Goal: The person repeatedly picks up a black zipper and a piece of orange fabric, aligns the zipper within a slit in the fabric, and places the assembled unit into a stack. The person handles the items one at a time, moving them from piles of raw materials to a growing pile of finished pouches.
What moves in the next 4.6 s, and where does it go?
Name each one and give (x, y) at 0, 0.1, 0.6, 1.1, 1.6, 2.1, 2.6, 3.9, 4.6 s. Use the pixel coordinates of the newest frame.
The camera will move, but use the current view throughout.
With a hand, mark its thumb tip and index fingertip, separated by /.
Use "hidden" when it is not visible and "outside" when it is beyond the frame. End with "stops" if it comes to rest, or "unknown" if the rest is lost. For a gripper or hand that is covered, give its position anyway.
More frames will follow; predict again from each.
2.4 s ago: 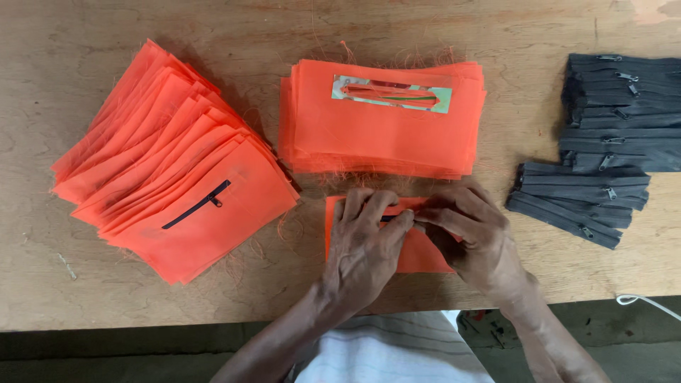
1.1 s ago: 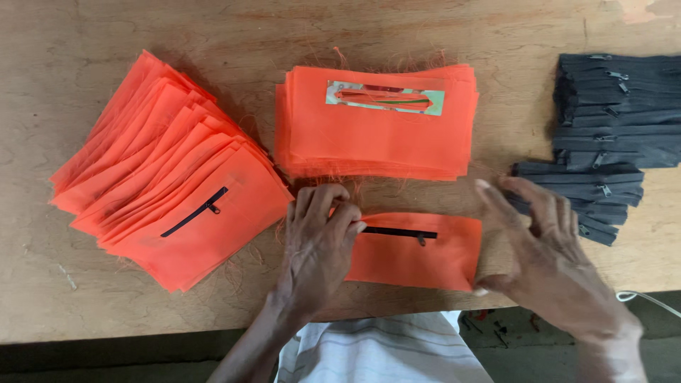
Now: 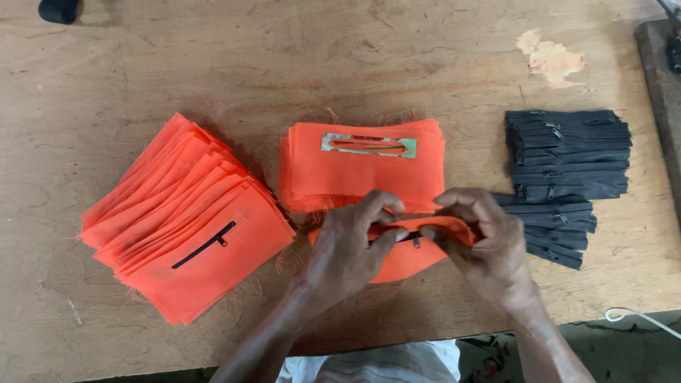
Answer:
orange fabric panel with black zipper: (396, 248) (410, 242) (425, 242) (417, 237) (427, 241) (429, 237) (427, 261) (210, 252) (210, 253)
left hand: (403, 233)/(395, 209) (391, 227)/(382, 205) (388, 239)/(374, 184) (431, 249)/(433, 210) (396, 241)/(391, 223) (390, 245)/(390, 213) (385, 258)/(370, 250) (209, 229)/(199, 211) (442, 252)/(456, 233)
right hand: (428, 232)/(442, 200) (445, 224)/(462, 190) (471, 227)/(483, 193) (442, 241)/(449, 199) (463, 225)/(472, 206) (470, 225)/(473, 205) (471, 236)/(471, 220) (390, 261)/(382, 238) (482, 253)/(489, 243)

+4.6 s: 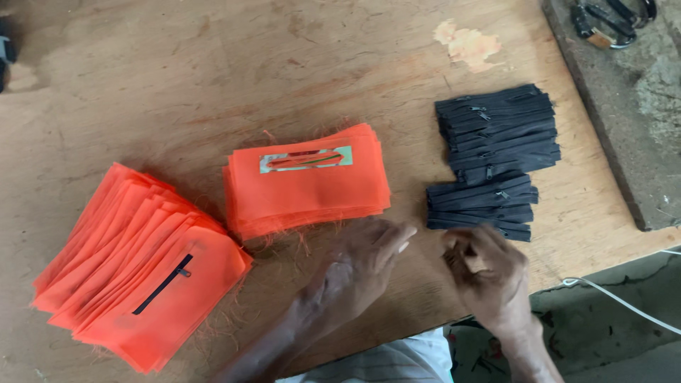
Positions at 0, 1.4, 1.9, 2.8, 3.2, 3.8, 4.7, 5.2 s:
black zipper: hidden (549, 214) (422, 221) (404, 275) (374, 284) (364, 260) (361, 261) (354, 263)
left hand: (399, 255)/(408, 234) (448, 239)/(453, 213) (391, 215)/(382, 211) (415, 298)/(385, 271) (367, 301)/(365, 294) (365, 272)/(364, 261) (354, 271)/(351, 265) (327, 268)/(327, 261)
right hand: (444, 247)/(448, 237) (559, 211)/(564, 202) (465, 235)/(460, 206) (428, 281)/(427, 261) (409, 288)/(409, 266) (392, 257)/(395, 236) (402, 253)/(400, 232) (407, 255)/(402, 233)

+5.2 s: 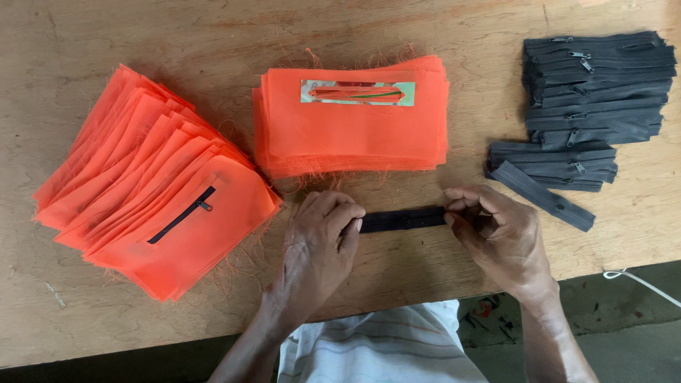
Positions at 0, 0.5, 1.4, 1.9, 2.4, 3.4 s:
black zipper: (389, 221) (391, 222) (397, 234) (397, 234) (397, 234) hidden
orange fabric panel with slit: (355, 115) (355, 115) (363, 119) (375, 114) (333, 89) (437, 247)
left hand: (359, 224)/(359, 216) (364, 208)/(361, 201) (393, 151)/(385, 136) (366, 123)/(350, 131) (236, 108)/(278, 62) (350, 237)/(339, 225)
right hand: (449, 219)/(449, 194) (466, 216)/(458, 197) (466, 128)/(473, 103) (436, 113)/(427, 102) (468, 116)/(419, 107) (524, 204)/(539, 182)

